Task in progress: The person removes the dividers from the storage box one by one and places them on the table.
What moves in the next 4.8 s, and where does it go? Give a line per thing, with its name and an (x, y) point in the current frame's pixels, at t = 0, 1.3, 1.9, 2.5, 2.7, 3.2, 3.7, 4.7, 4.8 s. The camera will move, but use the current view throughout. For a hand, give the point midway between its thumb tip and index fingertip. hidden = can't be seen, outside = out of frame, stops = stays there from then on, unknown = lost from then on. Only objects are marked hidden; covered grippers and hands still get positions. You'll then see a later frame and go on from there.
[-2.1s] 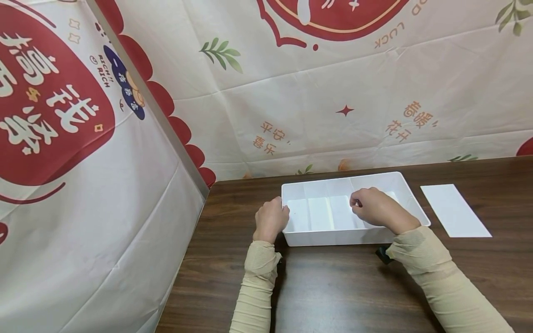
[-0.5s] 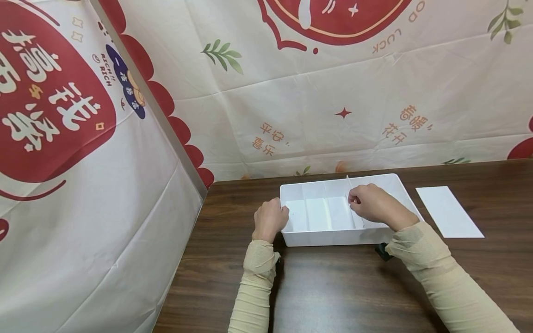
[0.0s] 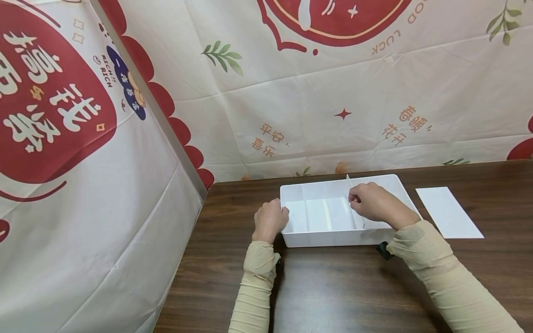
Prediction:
white plastic divider panel: (353, 205) (355, 202) (356, 201) (356, 199) (357, 198) (359, 197) (360, 197) (366, 193) (367, 193)
right hand: (360, 205) (360, 201) (359, 198) (362, 195) (361, 194) (365, 193) (366, 193) (375, 187) (377, 187)

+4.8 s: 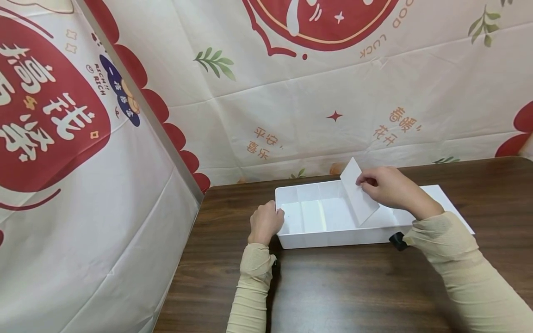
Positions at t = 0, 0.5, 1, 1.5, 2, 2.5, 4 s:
white plastic divider panel: (359, 192) (368, 190) (379, 190) (393, 188) (415, 187) (437, 189) (477, 198)
right hand: (368, 186) (377, 184) (390, 183) (406, 182) (428, 182) (451, 183) (492, 191)

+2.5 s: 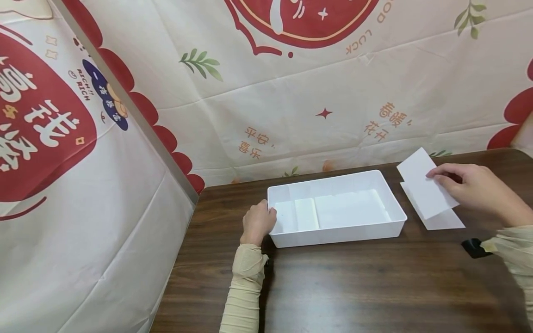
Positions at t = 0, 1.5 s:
white plastic divider panel: (426, 184) (468, 192)
right hand: (440, 178) (482, 185)

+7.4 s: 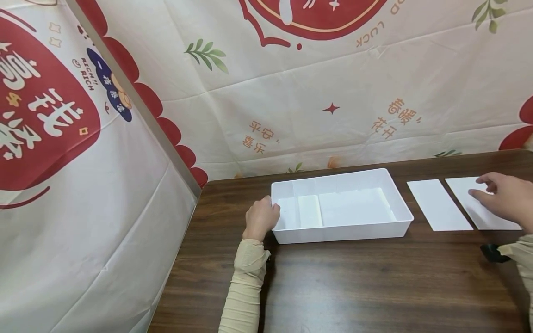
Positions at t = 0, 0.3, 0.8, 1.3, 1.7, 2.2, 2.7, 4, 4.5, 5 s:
right hand: (486, 187) (470, 185) (431, 182) (397, 179) (365, 182) (340, 189) (322, 190) (323, 202) stops

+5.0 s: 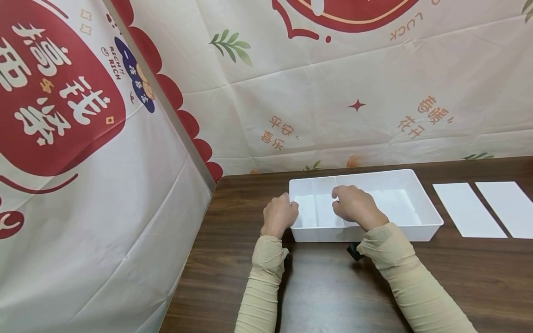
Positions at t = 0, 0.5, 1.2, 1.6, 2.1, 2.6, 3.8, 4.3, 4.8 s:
white plastic divider panel: (338, 206) (339, 206) (339, 205) (338, 203) (338, 202) (339, 201) (339, 198) stops
right hand: (343, 201) (343, 200) (343, 197) (343, 196) (343, 195) (344, 194) (344, 189) (344, 186) (344, 183)

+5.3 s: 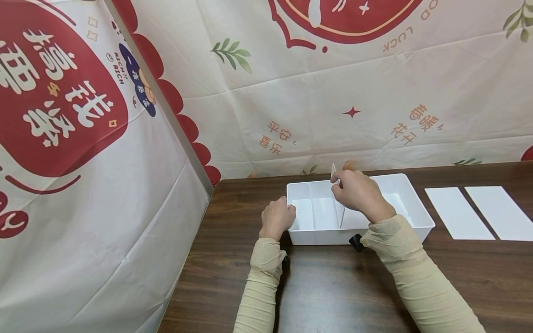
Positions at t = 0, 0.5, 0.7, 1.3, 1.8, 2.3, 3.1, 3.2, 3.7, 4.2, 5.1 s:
white plastic divider panel: (338, 197) (339, 196) (339, 196) (343, 196) (350, 195) (360, 196) (377, 199) (379, 200) (391, 201) (406, 205) (439, 214)
right hand: (343, 184) (345, 183) (346, 183) (352, 183) (360, 183) (370, 184) (387, 188) (390, 189) (401, 190) (418, 195) (452, 203)

